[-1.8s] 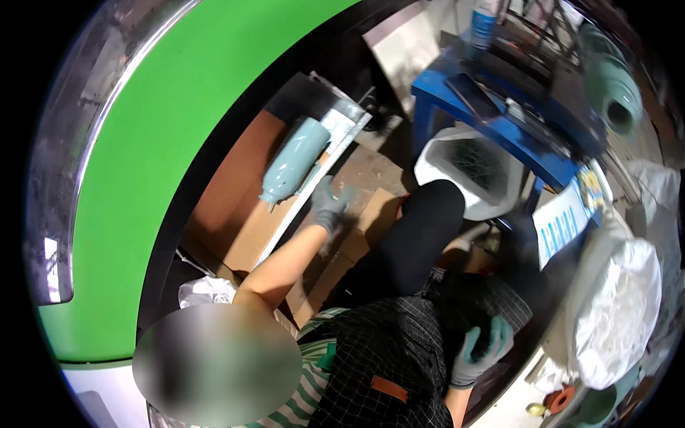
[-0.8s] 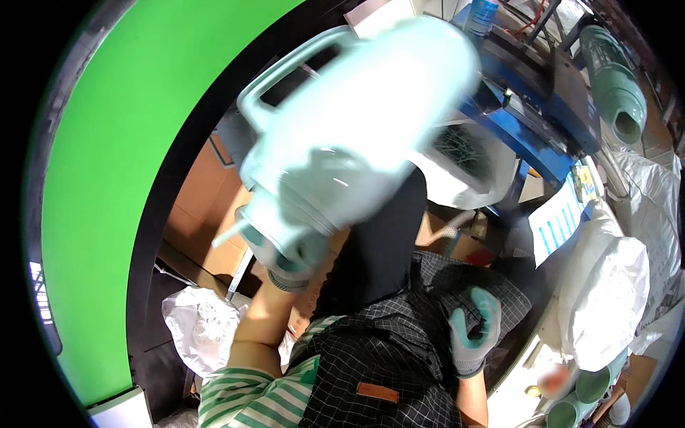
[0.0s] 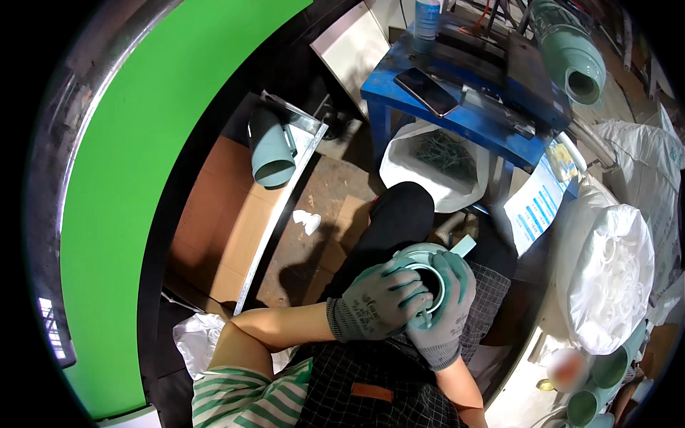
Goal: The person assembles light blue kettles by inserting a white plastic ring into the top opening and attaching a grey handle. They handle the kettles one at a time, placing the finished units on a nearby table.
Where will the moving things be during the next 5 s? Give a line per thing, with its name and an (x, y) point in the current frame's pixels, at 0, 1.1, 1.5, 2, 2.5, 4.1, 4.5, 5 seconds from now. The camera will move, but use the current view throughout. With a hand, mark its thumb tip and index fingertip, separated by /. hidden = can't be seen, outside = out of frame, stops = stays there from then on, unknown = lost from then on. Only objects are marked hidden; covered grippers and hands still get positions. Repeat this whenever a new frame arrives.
light blue kettle: (426, 280) (473, 197) (481, 281) (462, 293) (467, 293) (447, 268) (446, 284) (437, 286)
left hand: (408, 317)/(426, 300) (450, 270)/(478, 221) (467, 336)/(503, 272) (465, 344)/(488, 294) (467, 325)/(492, 286) (453, 291)/(469, 274) (442, 282)/(456, 271) (544, 193)/(546, 179)
right hand: (411, 294)/(441, 261) (453, 248)/(477, 212) (594, 299)/(602, 289) (610, 275)/(612, 278) (578, 275)/(576, 258) (428, 311)/(433, 291) (471, 316)/(485, 286) (532, 199)/(535, 189)

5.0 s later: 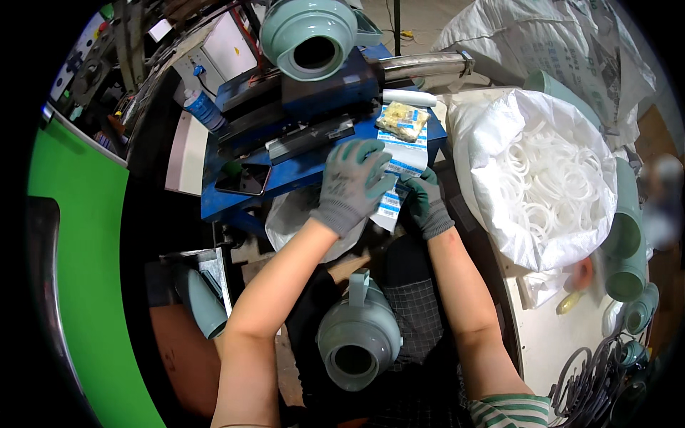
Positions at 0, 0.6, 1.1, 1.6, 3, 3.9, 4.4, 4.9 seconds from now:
light blue kettle: (359, 337) (359, 337) (385, 333) (377, 334) (246, 83) (579, 217) stops
light blue kettle: (309, 35) (309, 35) hidden hidden (291, 401) (419, 394) outside outside
grey curved handle: hidden hidden hidden hidden hidden hidden (626, 272) (348, 288)
blue and white barcode sticker: hidden (332, 256) (395, 351) (333, 320) hidden hidden hidden hidden
left hand: (391, 178)/(385, 162) (331, 260)/(329, 257) (378, 361)/(378, 349) (321, 326)/(319, 317) (331, 378)/(302, 373) (344, 377)/(328, 371) (385, 376)/(379, 361) (280, 289)/(300, 297)
right hand: (403, 178)/(400, 166) (455, 263)/(441, 254) (459, 400)/(461, 342) (428, 409)/(466, 341) (419, 102)/(420, 71) (566, 328)/(578, 325) (581, 328)/(593, 319) (343, 396)/(356, 355)

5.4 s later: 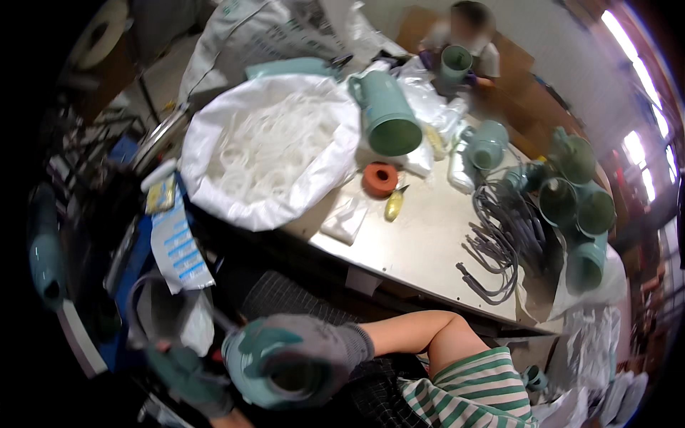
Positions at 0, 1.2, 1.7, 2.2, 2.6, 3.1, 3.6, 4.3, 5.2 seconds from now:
light blue kettle: (268, 364) (249, 376) (222, 410) (233, 410) (228, 410) (215, 355) (460, 139) hidden (453, 164)
light blue kettle: outside outside outside outside outside outside outside outside (200, 372)
grey curved handle: (144, 287) (162, 277) (140, 312) (167, 320) (153, 375) (72, 355) hidden hidden hidden
left hand: (170, 354)/(157, 339) (208, 353)/(204, 326) (168, 377)/(187, 378) outside/(214, 407) (218, 420)/(196, 384) outside/(93, 388) (189, 402)/(179, 405) outside (211, 397)/(184, 405)
right hand: (300, 398)/(262, 365) (277, 388)/(234, 334) (232, 309)/(218, 266) (220, 320)/(190, 304) (210, 367)/(168, 320) (356, 242)/(324, 235) (437, 118)/(435, 115) (256, 347)/(250, 341) (264, 309)/(247, 271)

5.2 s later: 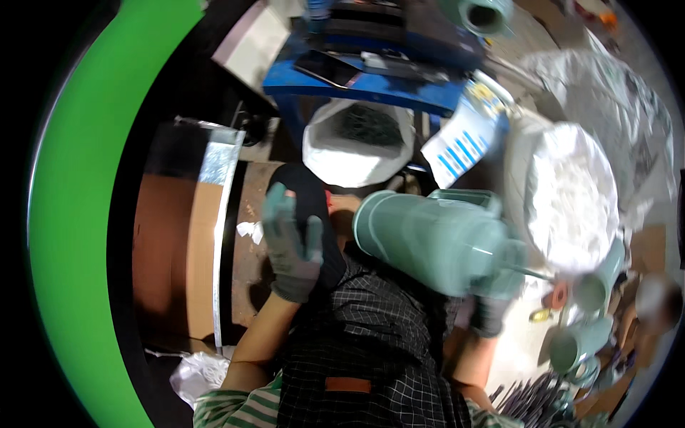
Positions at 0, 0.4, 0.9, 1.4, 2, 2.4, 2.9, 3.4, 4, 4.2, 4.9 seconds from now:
light blue kettle: (439, 242) (389, 255) (389, 261) (400, 156) (429, 265) (417, 257) (399, 246) (403, 237) (413, 241) (421, 247) (421, 247)
white plastic ring: hidden hidden hidden hidden hidden (559, 212) (388, 256) hidden hidden hidden hidden
left hand: (328, 228)/(302, 198) (388, 295)/(395, 273) (374, 308)/(383, 292) (398, 228)/(378, 162) (398, 324)/(413, 243) (403, 298)/(403, 235) (382, 284)/(384, 257) (385, 260)/(389, 228) (385, 248)/(403, 238) (403, 234)/(422, 214) (466, 142)/(468, 133)
right hand: (489, 267)/(502, 233) (374, 274)/(395, 235) (370, 290)/(380, 244) (378, 204)/(397, 148) (581, 229)/(585, 222) (562, 219)/(567, 209) (400, 295)/(405, 266) (398, 280)/(400, 262) (398, 285)/(403, 264) (475, 194)/(488, 179) (466, 145)/(471, 140)

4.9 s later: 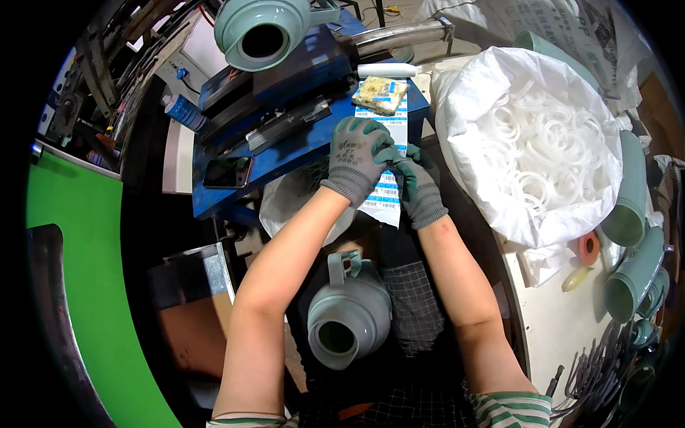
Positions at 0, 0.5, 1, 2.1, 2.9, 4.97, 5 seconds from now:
light blue kettle: (264, 29) (264, 29) (264, 29) (264, 29) (333, 359) (351, 366) (351, 366)
light blue kettle: (349, 316) (349, 316) (342, 328) (500, 178) (260, 12) stops
grey curved handle: hidden hidden hidden hidden hidden (406, 325) (376, 342)
blue and white barcode sticker: hidden (336, 274) (306, 303) hidden hidden hidden hidden
left hand: (389, 154)/(385, 143) (339, 284)/(336, 281) (302, 310)/(300, 303) (305, 87)/(272, 58) (349, 371)/(349, 370) (352, 341)/(335, 305) (354, 341)/(340, 307)
right hand: (391, 157)/(395, 147) (460, 313)/(435, 308) (422, 382)/(452, 326) (563, 325)/(564, 272) (272, 10)/(287, 17) (458, 357)/(466, 360) (418, 371)/(423, 371)

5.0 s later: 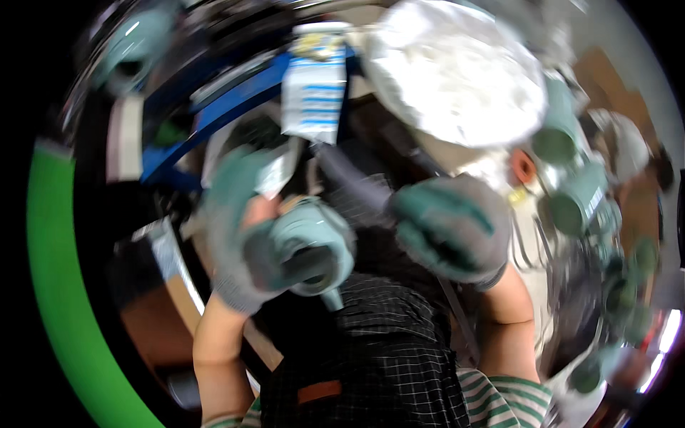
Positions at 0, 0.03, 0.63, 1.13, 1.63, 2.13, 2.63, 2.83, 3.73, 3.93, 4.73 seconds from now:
light blue kettle: (312, 246) (312, 246) (325, 256) (341, 285) (304, 297) (296, 301) (270, 286) (408, 241) hidden hidden (582, 198)
light blue kettle: (187, 385) (187, 385) (187, 385) (187, 385) (187, 385) (187, 385) hidden hidden (199, 400) (196, 394) (85, 327)
grey curved handle: (359, 184) (333, 220) (216, 147) (256, 188) (251, 143) (254, 177) (120, 255) (137, 156) hidden hidden hidden
left hand: (309, 244)/(288, 199) (311, 242)/(294, 198) (202, 188)/(219, 192) (262, 209)/(280, 186) (186, 240)/(210, 254) (300, 337)/(286, 301) (213, 303)/(186, 244) (219, 303)/(157, 194) (214, 366)/(225, 390) (217, 364)/(221, 383) (207, 323)/(198, 299)
right hand: (418, 220)/(425, 203) (382, 239)/(386, 221) (370, 309)/(361, 210) (369, 325)/(378, 269) (392, 160)/(356, 123) (315, 201)/(295, 173) (364, 199)/(374, 165) (498, 215)/(483, 189) (353, 215)/(341, 201) (339, 229)/(330, 219) (270, 278)/(260, 236)

